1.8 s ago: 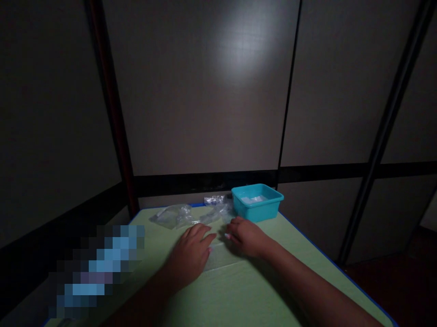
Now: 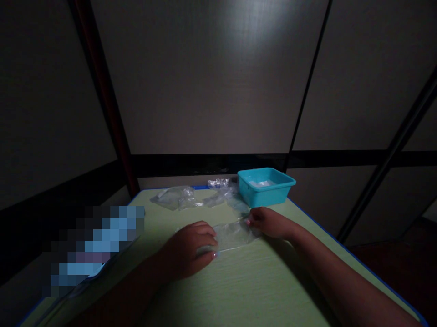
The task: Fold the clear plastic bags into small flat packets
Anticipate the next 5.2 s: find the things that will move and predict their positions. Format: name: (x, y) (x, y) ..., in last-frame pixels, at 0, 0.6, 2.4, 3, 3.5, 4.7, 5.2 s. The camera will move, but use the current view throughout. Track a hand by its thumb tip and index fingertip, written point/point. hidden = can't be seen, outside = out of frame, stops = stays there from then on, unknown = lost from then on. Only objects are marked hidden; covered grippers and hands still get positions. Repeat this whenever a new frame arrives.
clear plastic bag: (225, 237) (226, 234) (223, 233) (227, 231) (225, 230) (225, 228) (219, 232)
left hand: (215, 254)/(221, 249) (213, 255)/(222, 247) (215, 270)/(228, 243) (216, 269)/(226, 240) (216, 269)/(226, 240) (223, 273)/(230, 237) (229, 271)/(232, 243)
right hand: (247, 222)/(255, 227) (246, 213)/(251, 218) (252, 236)/(230, 227) (248, 253)/(235, 221) (248, 204)/(237, 218) (239, 209)/(229, 213) (230, 213)/(218, 214)

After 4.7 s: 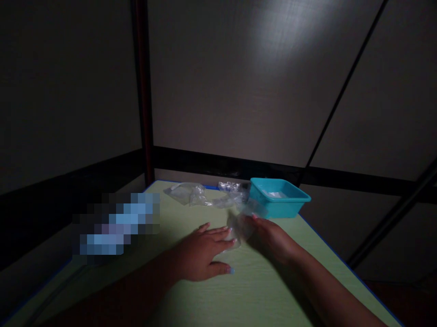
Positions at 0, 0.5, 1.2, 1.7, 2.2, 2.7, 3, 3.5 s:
clear plastic bag: (236, 232) (230, 234) (222, 242) (218, 242) (221, 245) (223, 248) (221, 245) (221, 242)
left hand: (230, 276)/(240, 242) (236, 275)/(240, 248) (223, 219)/(223, 235) (218, 207)/(222, 216) (223, 239)/(219, 227) (223, 238)/(224, 235) (219, 232)/(220, 230) (215, 222)/(211, 224)
right hand: (252, 216)/(240, 217) (244, 218)/(231, 217) (237, 226)/(230, 210) (219, 250)/(222, 215) (232, 241)/(229, 218) (232, 230)/(224, 224) (230, 231)/(225, 231) (232, 230)/(233, 234)

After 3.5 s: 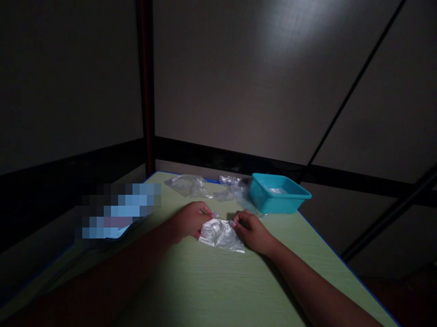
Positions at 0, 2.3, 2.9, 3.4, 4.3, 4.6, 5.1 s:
clear plastic bag: (222, 234) (222, 225) stops

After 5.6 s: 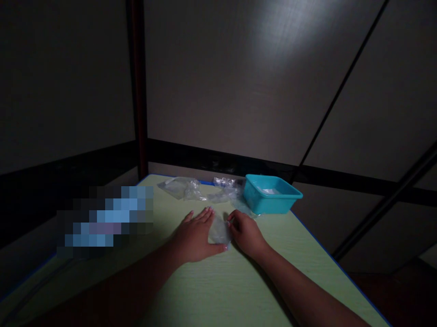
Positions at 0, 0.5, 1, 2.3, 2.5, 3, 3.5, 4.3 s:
right hand: (232, 225)/(229, 221) (233, 228)/(232, 218) (231, 235)/(233, 208) (226, 247)/(231, 211) (232, 245)/(227, 221) (235, 246)/(236, 255) (234, 250)/(234, 254) (240, 231)/(231, 240)

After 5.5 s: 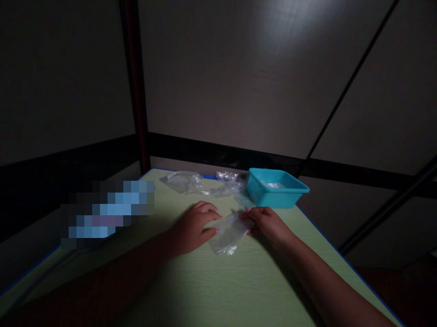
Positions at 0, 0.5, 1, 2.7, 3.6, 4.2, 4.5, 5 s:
left hand: (218, 229)/(224, 220) (216, 230)/(222, 219) (219, 241)/(225, 230) (218, 246)/(230, 240) (217, 244)/(227, 243) (212, 235)/(231, 239) (213, 242)/(235, 238) (221, 255)/(231, 247)
right hand: (244, 208)/(242, 219) (239, 238)/(242, 247) (239, 236)/(243, 247) unknown

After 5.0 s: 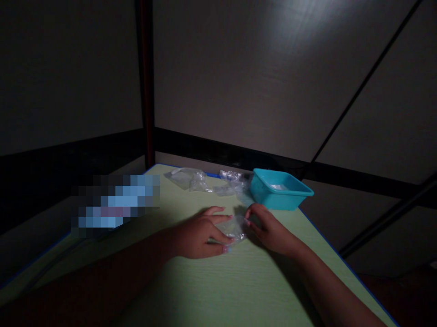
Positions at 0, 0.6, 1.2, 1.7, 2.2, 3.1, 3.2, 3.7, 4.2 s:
left hand: (225, 252)/(235, 245) (224, 250)/(234, 245) (231, 268)/(249, 242) (234, 286)/(254, 254) (233, 273)/(246, 240) (233, 260)/(239, 230) (233, 258)/(240, 229) (234, 267)/(247, 237) (234, 266)/(247, 236)
right hand: (248, 224)/(245, 220) (247, 230)/(237, 207) (247, 231)/(236, 209) (246, 231)/(236, 210) (247, 232)/(236, 211) (243, 228)/(238, 207) (244, 229)/(238, 207) (243, 229)/(237, 208) (247, 221)/(242, 203)

